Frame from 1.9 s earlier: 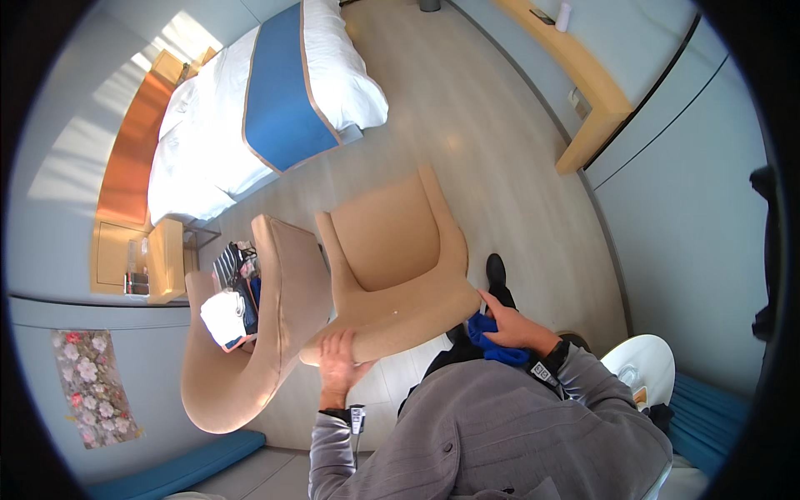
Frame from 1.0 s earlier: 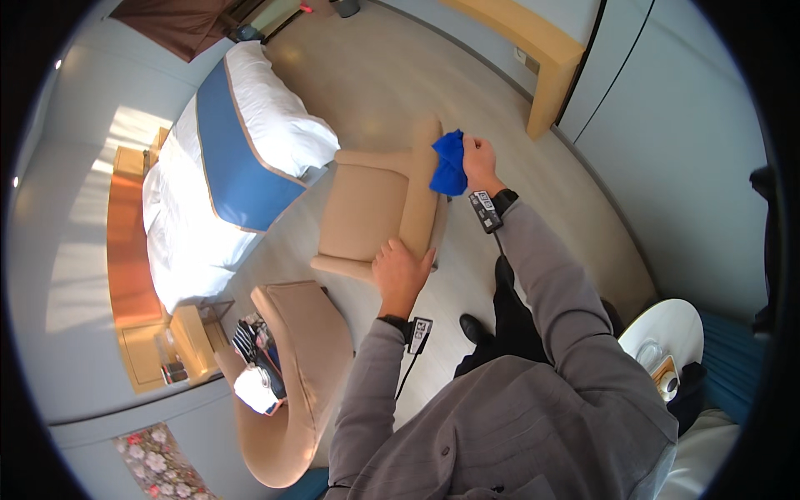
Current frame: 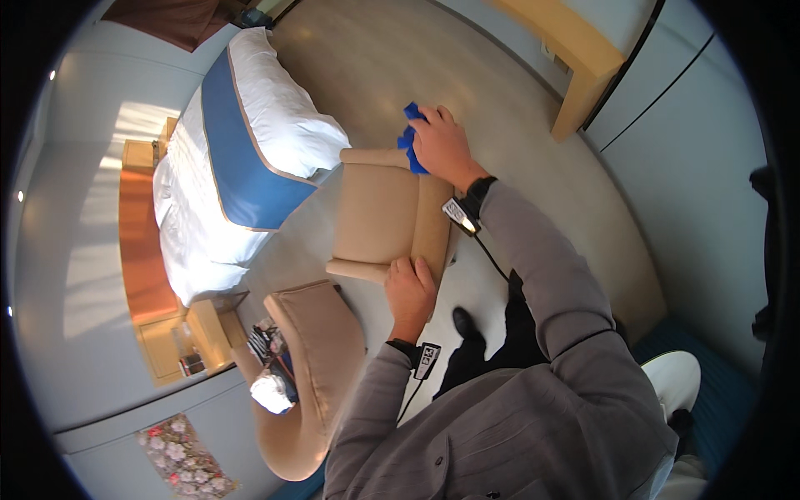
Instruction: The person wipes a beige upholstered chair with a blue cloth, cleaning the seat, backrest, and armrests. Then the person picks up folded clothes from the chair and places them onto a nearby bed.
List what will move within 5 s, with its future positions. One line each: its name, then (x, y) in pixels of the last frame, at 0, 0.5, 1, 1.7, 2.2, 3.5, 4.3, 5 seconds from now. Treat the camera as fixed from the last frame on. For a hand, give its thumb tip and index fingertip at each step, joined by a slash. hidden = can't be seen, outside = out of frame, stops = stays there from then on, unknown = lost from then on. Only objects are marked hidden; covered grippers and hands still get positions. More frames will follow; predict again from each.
beige upholstered chair with buttoned backrest: (392, 217) (408, 219) stops
blue cleaning cloth: (411, 137) (421, 244) (450, 269) (426, 288) (432, 282) (475, 290) (435, 210) (425, 283)
left hand: (420, 261)/(412, 263) (408, 253)/(411, 244) (429, 276)/(429, 268) (410, 273)/(415, 261) (431, 308)/(417, 258) (442, 279)/(458, 251) (414, 297)/(415, 288) (403, 310)/(408, 302)
right hand: (417, 136)/(414, 126) (425, 265)/(418, 249) (460, 265)/(484, 242) (444, 296)/(447, 286) (455, 278)/(456, 275) (490, 241)/(481, 246) (446, 222)/(447, 201) (445, 293)/(435, 286)

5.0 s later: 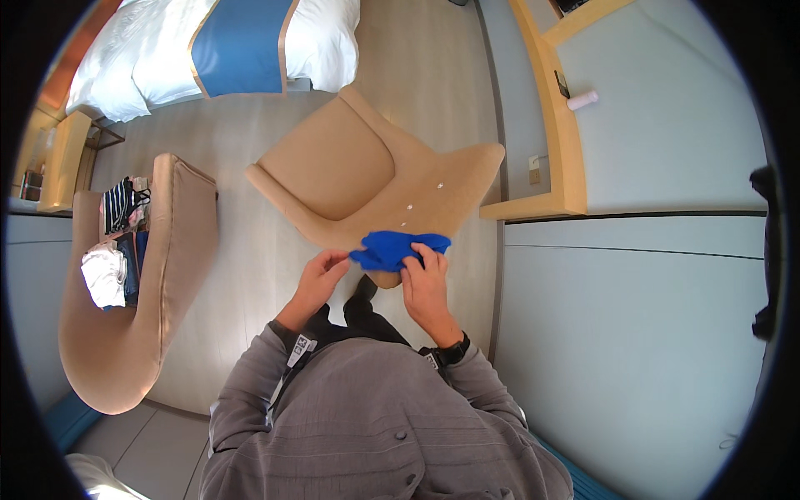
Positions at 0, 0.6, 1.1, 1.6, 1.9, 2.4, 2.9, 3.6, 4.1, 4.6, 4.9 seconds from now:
blue cleaning cloth: (398, 250) (417, 272) (422, 241) (444, 202) (474, 153) (387, 240) (379, 246) (435, 199) (425, 234) (431, 178) (449, 148)
left hand: (347, 262)/(349, 257) (375, 245)/(383, 229) (382, 260)/(388, 232) (369, 260)/(370, 251) (346, 271)/(348, 264) (335, 275)/(338, 270) (321, 286)/(325, 283) (350, 281)/(352, 256) (430, 221)/(444, 189) (461, 183)/(468, 176) (457, 187)/(463, 181)
right hand: (409, 270)/(408, 258) (455, 266)/(444, 250) (459, 245)/(449, 231) (456, 219)/(453, 201) (473, 167)/(478, 157) (395, 238)/(396, 233) (391, 249)/(390, 246) (441, 221)/(449, 208) (413, 242)/(422, 237) (423, 187)/(424, 185) (439, 163)/(443, 158)

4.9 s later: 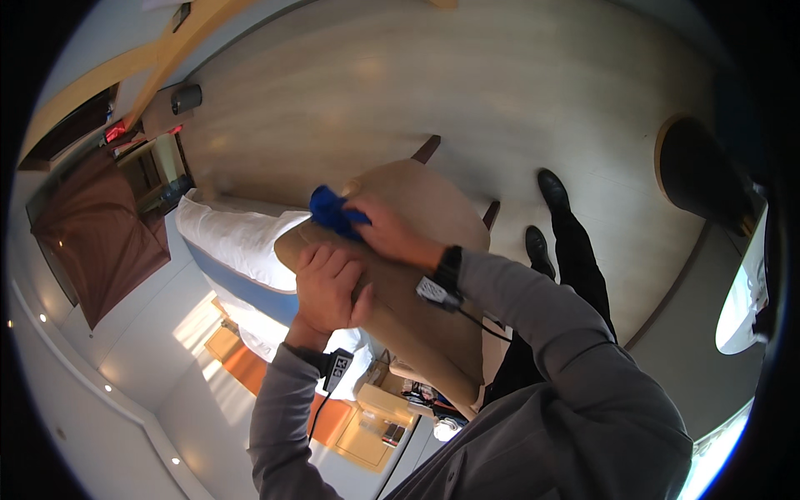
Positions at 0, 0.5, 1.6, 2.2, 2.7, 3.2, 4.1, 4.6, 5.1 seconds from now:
beige upholstered chair with buttoned backrest: (406, 272) (411, 250) (406, 284) (399, 249) (403, 231) (398, 264) (392, 274) (394, 276) (399, 290)
blue cleaning cloth: (335, 211) (317, 239) (364, 251) (432, 263) (418, 329) (446, 261) (449, 267) (482, 230) (386, 254)
left hand: (370, 287)/(361, 270) (371, 297)/(350, 244) (349, 267)/(349, 251) (342, 234)/(345, 226) (337, 236)/(339, 224) (419, 351)/(428, 315) (415, 377)/(406, 337) (422, 385)/(408, 347) (430, 384)/(417, 349)
right hand: (360, 224)/(352, 210) (351, 278)/(341, 256) (386, 272)/(382, 251) (452, 288)/(451, 268) (448, 341)/(446, 327) (457, 282)/(459, 267) (457, 290)/(463, 272) (473, 239)/(474, 235) (412, 265)/(404, 252)

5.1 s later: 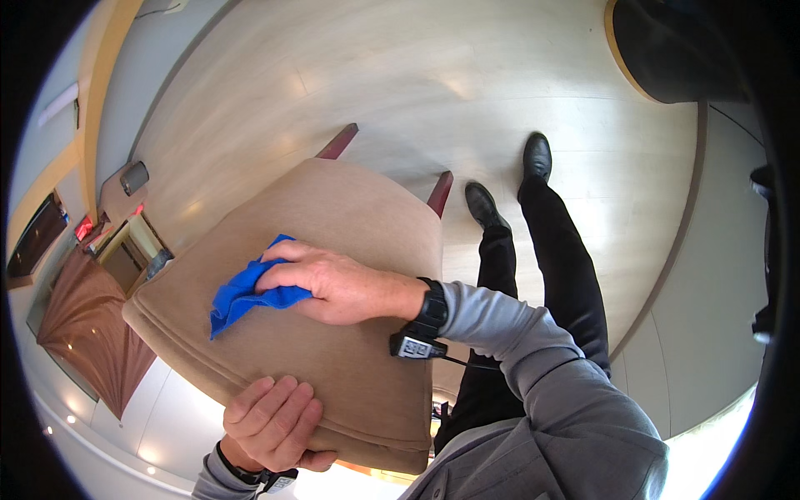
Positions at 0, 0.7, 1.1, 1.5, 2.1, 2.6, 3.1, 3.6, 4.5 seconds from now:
beige upholstered chair with buttoned backrest: (325, 319) (294, 296) (299, 305) (292, 340) (259, 332) (268, 297) (252, 270) (246, 246) (238, 229)
blue cleaning cloth: (256, 287) (270, 212) (398, 209) (357, 226) (417, 223) (365, 232) (298, 214) (264, 222) (289, 190)
left hand: (336, 456)/(309, 409) (344, 459)/(319, 411) (335, 437)/(316, 401) (331, 408)/(314, 379) (350, 386)/(327, 364) (310, 367)/(281, 318) (194, 312)/(184, 284) (190, 326)/(184, 296) (187, 337)/(186, 319)
right hand: (302, 290)/(279, 278) (309, 216)/(301, 203) (402, 231)/(402, 214) (368, 250)/(366, 230) (424, 243)/(426, 222) (366, 243)/(369, 225) (308, 238)/(306, 221) (279, 221)/(278, 213) (293, 192)/(302, 194)

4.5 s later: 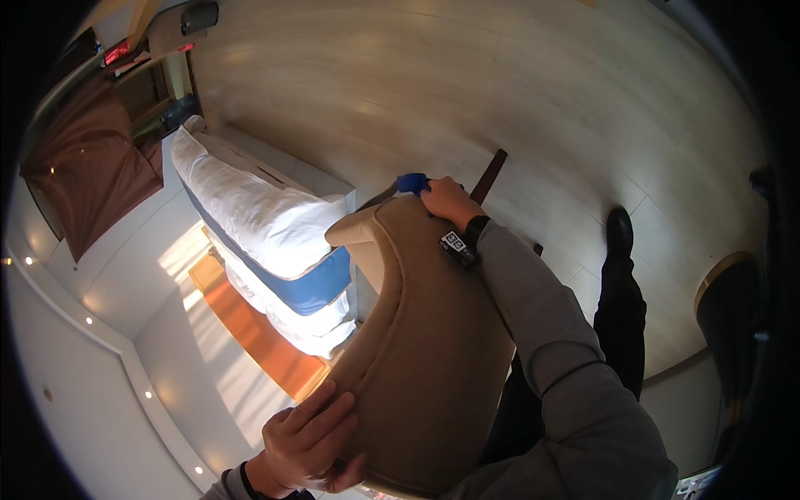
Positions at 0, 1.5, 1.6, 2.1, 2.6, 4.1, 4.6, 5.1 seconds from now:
beige upholstered chair with buttoned backrest: (422, 331) (420, 431) (415, 434) (419, 446) (422, 433) (438, 455) (389, 445) (385, 400)
blue cleaning cloth: (411, 184) (467, 327) (426, 339) (368, 365) (410, 350) (511, 274) (491, 413) (433, 454)
left hand: (361, 451)/(348, 424) (352, 402)/(346, 391) (353, 400)/(346, 388) (363, 396)/(341, 375) (349, 380)/(332, 362) (429, 453)/(417, 456) (441, 456)/(431, 451) (417, 402)/(374, 396)
right hand: (417, 194)/(421, 195) (464, 359)/(474, 338) (440, 367)/(447, 342) (389, 404)/(382, 375) (425, 387)/(428, 364) (499, 298)/(504, 283) (480, 424)/(486, 393) (455, 461)/(432, 459)

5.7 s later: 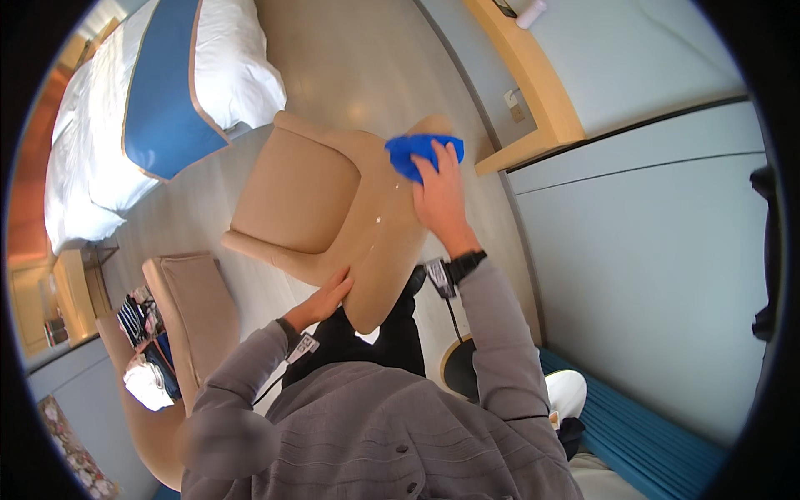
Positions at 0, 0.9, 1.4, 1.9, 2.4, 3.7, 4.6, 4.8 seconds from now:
beige upholstered chair with buttoned backrest: (348, 215) (341, 208) (341, 207) (333, 217) (322, 240) (311, 229) (318, 220) (320, 216)
blue cleaning cloth: (420, 154) (412, 167) (409, 146) (334, 297) (353, 278) (358, 307) (347, 281) (333, 272)
left hand: (351, 279)/(347, 266) (390, 321)/(369, 261) (386, 318)/(355, 280) (388, 306)/(332, 289) (388, 302)/(352, 290) (378, 287)/(361, 295) (380, 296)/(362, 303) (381, 298)/(361, 301)
right hand: (418, 184)/(417, 157) (421, 189)/(412, 170) (401, 162)/(405, 155) (341, 301)/(332, 290) (366, 277)/(350, 270) (353, 291)/(349, 298) (354, 259)/(340, 266) (343, 255)/(333, 256)

